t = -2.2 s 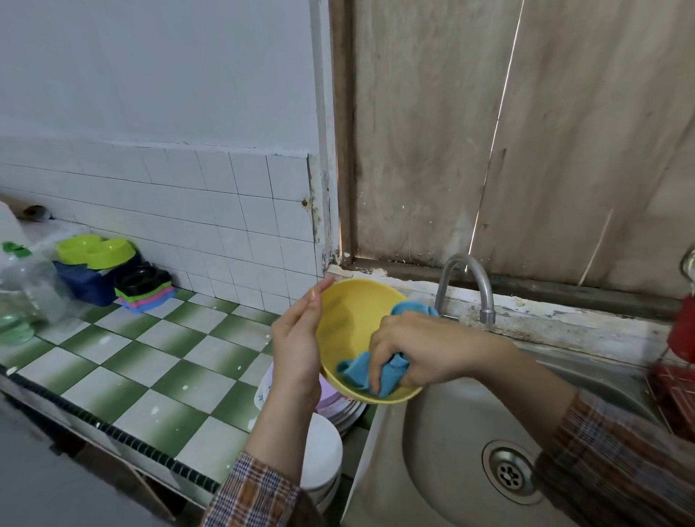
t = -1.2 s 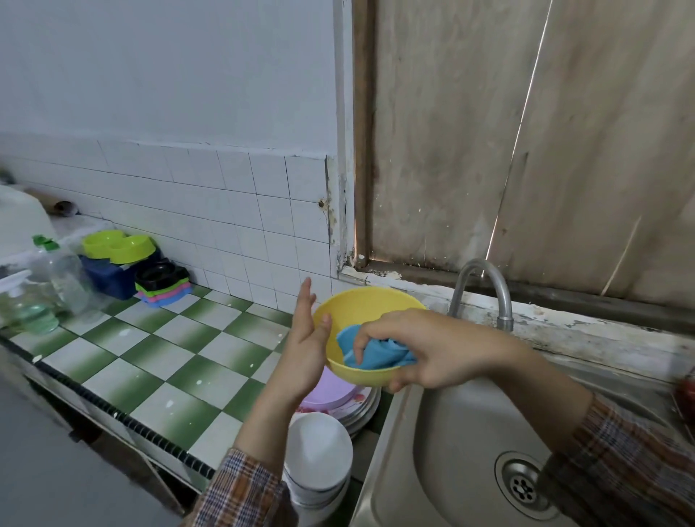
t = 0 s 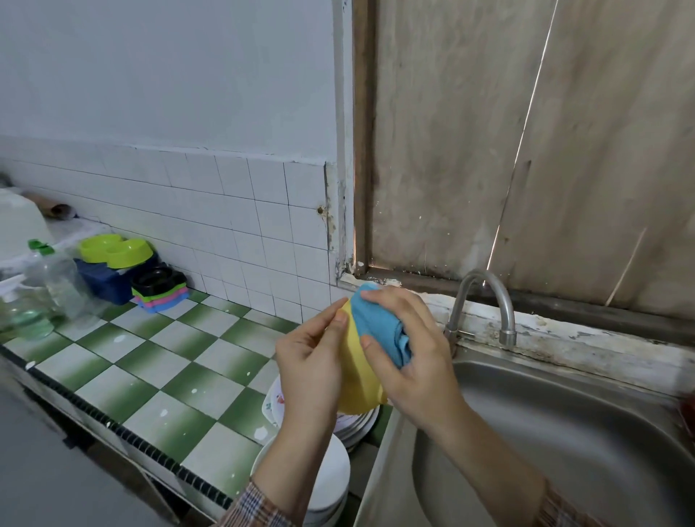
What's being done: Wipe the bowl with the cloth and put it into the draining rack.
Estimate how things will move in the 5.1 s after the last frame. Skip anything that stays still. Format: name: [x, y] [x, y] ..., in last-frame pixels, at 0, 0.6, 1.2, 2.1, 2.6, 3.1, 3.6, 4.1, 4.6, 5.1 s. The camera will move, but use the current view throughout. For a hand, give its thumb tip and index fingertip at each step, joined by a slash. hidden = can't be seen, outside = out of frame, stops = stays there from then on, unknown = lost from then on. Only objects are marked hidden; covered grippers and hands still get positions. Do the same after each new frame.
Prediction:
yellow plastic bowl: [361, 361] [397, 342] [392, 303] [397, 309] [387, 352] [378, 368] [381, 341] [360, 337] [322, 403] [326, 350]
blue cloth: [380, 324] [430, 294] [430, 345] [419, 363] [449, 319] [439, 332] [463, 337] [440, 354] [368, 354] [389, 417]
left hand: [342, 316]/[352, 297] [365, 308]/[379, 295] [349, 277]/[358, 262] [343, 313]/[381, 316] [331, 294]/[348, 292] [350, 299]/[362, 292] [297, 280]/[281, 306] [286, 290]/[291, 319] [331, 333]/[329, 342] [271, 313]/[283, 323]
right hand: [366, 332]/[362, 297] [420, 268]/[425, 281] [423, 342]/[430, 312] [411, 355]/[436, 317] [431, 283]/[426, 288] [429, 310]/[426, 297] [467, 301]/[450, 306] [446, 318]/[422, 311] [355, 341]/[355, 324] [374, 408]/[395, 316]

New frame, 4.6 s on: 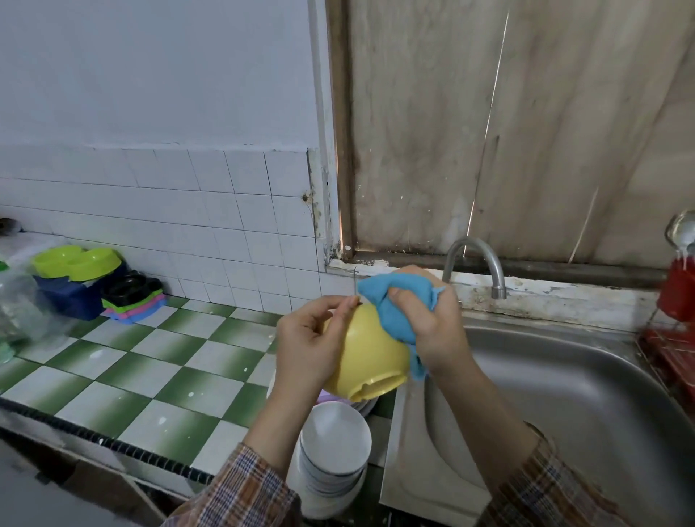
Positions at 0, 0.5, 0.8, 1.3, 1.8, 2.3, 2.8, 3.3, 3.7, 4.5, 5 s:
yellow plastic bowl: [365, 352] [348, 314] [438, 309] outside outside outside outside outside outside outside hidden
blue cloth: [397, 305] [414, 367] [502, 381] outside outside outside outside outside outside outside [684, 472]
left hand: [354, 296]/[358, 301] [287, 289]/[301, 296] [366, 271]/[386, 270] outside outside outside outside outside outside outside [540, 430]/[517, 366]
right hand: [386, 294]/[379, 282] [397, 362]/[409, 276] [458, 375]/[502, 274] outside outside outside outside outside outside outside [573, 417]/[569, 371]

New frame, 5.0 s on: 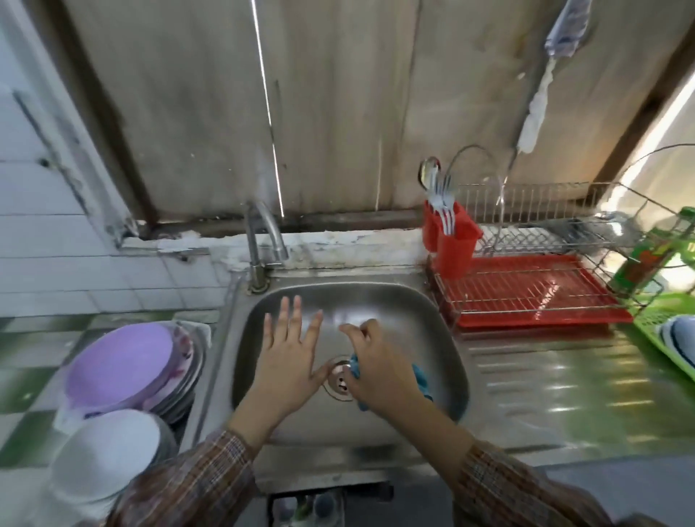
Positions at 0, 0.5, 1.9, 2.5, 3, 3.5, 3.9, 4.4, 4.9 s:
blue cloth: [413, 382] [247, 336] [221, 344] [198, 354] [168, 313] [146, 222] [191, 186] [277, 143] [260, 158]
purple plastic bowl: [122, 366] [122, 366] [140, 369] [143, 358] [119, 331] [128, 261] [171, 209] [261, 194] [281, 217]
left hand: [327, 375]/[310, 322] [173, 339]/[159, 303] [147, 357]/[155, 351] [112, 330]/[114, 321] [35, 327]/[48, 315] [40, 252]/[47, 237] [77, 177]/[82, 159] [209, 146]/[216, 121] [236, 150]/[243, 127]
right hand: [340, 360]/[340, 319] [185, 335]/[174, 305] [161, 363]/[161, 343] [159, 365]/[151, 304] [163, 284]/[182, 254] [139, 230]/[139, 213] [166, 193]/[145, 168] [262, 108]/[250, 96] [241, 157]/[229, 123]

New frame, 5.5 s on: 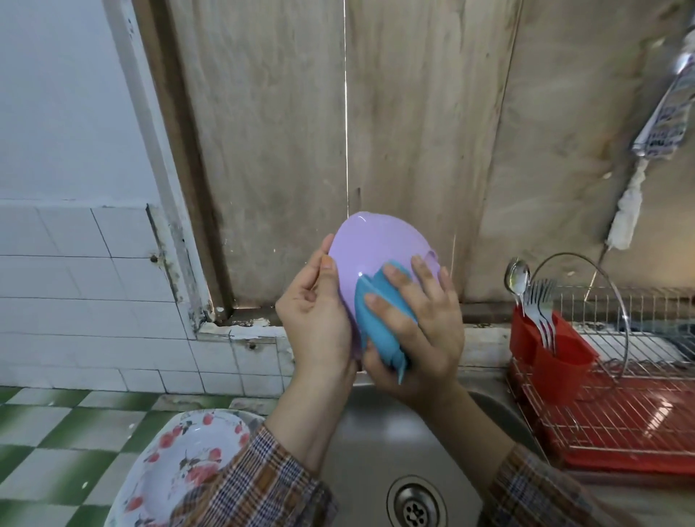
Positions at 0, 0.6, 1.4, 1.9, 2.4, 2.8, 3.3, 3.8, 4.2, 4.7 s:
blue cloth: [383, 316] [446, 302] [434, 274] [413, 296] [384, 318] [398, 331] [425, 339] [422, 288] [430, 286] [386, 285]
purple plastic bowl: [382, 277] [377, 254] [367, 282] [355, 323] [331, 306] [336, 304] [362, 302] [357, 321] [374, 325] [379, 348]
left hand: [329, 258]/[336, 238] [309, 245]/[318, 232] [321, 231]/[336, 223] [292, 284]/[305, 272] [268, 276]/[274, 261] [274, 276]/[279, 266] [299, 279]/[309, 277] [316, 266]/[325, 259] [330, 279]/[340, 269] [331, 297]/[337, 286]
right hand: [369, 322]/[367, 288] [464, 266]/[446, 262] [430, 238]/[418, 242] [402, 262]/[394, 274] [380, 307]/[382, 282] [390, 317]/[384, 305] [419, 324]/[431, 294] [411, 264]/[396, 253] [421, 259]/[406, 265] [382, 280]/[372, 255]

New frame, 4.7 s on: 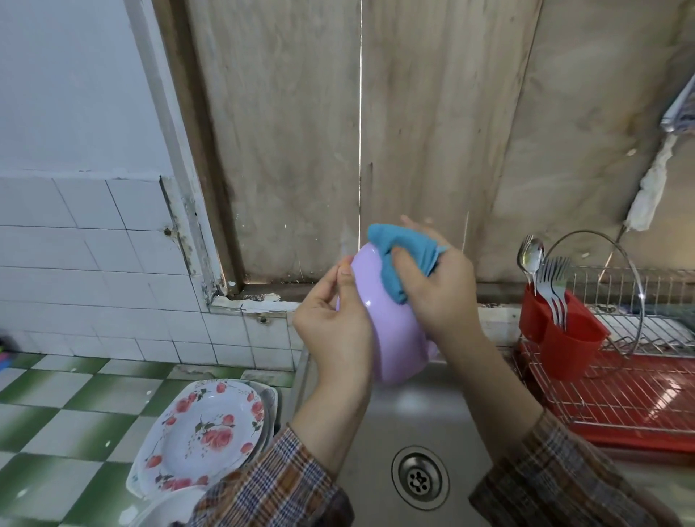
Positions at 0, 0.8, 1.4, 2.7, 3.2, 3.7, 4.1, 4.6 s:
blue cloth: [400, 255] [476, 267] [442, 266] [409, 286] [349, 323] [381, 303] [348, 361] [344, 335]
purple plastic bowl: [391, 317] [388, 258] [384, 306] [357, 306] [375, 312] [376, 360] [379, 324] [383, 337]
left hand: [344, 267]/[351, 256] [311, 236]/[325, 234] [371, 248]/[378, 240] [305, 264]/[300, 237] [321, 261]/[324, 236] [345, 272]/[368, 256] [313, 265]/[327, 247] [318, 282]/[332, 258]
right hand: [396, 249]/[386, 226] [480, 238]/[460, 233] [431, 260]/[425, 244] [408, 235]/[387, 246] [330, 306]/[311, 310] [385, 313]/[358, 310] [333, 357]/[311, 330] [352, 340]/[322, 322]

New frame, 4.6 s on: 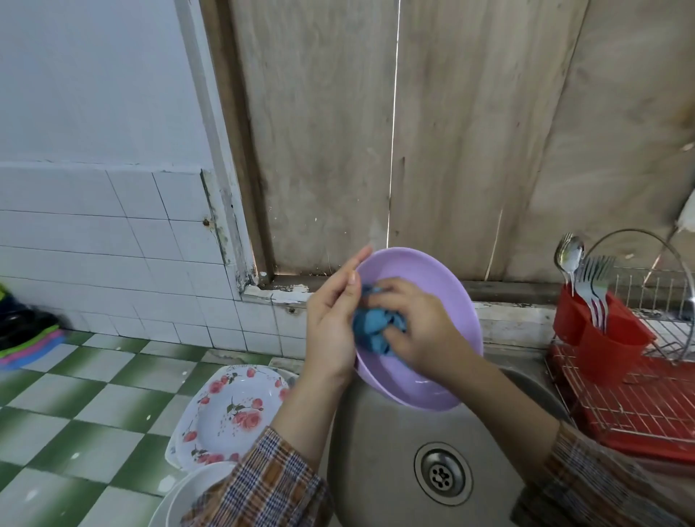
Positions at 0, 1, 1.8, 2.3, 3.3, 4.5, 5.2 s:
blue cloth: [376, 325] [372, 330] [408, 377] [384, 374] [361, 316] [354, 375] [446, 266]
purple plastic bowl: [416, 328] [406, 349] [381, 356] [357, 353] [400, 346] [364, 337] [391, 359]
left hand: [354, 272]/[368, 249] [348, 296]/[352, 265] [327, 293]/[343, 278] [306, 287]/[323, 278] [341, 302]/[347, 279] [314, 289]/[323, 275] [365, 315]/[372, 301]
right hand: [384, 330]/[355, 312] [372, 318]/[363, 292] [428, 369]/[395, 393] [406, 375]/[379, 379] [351, 302]/[337, 294] [356, 427]/[336, 377] [406, 293]/[429, 250]

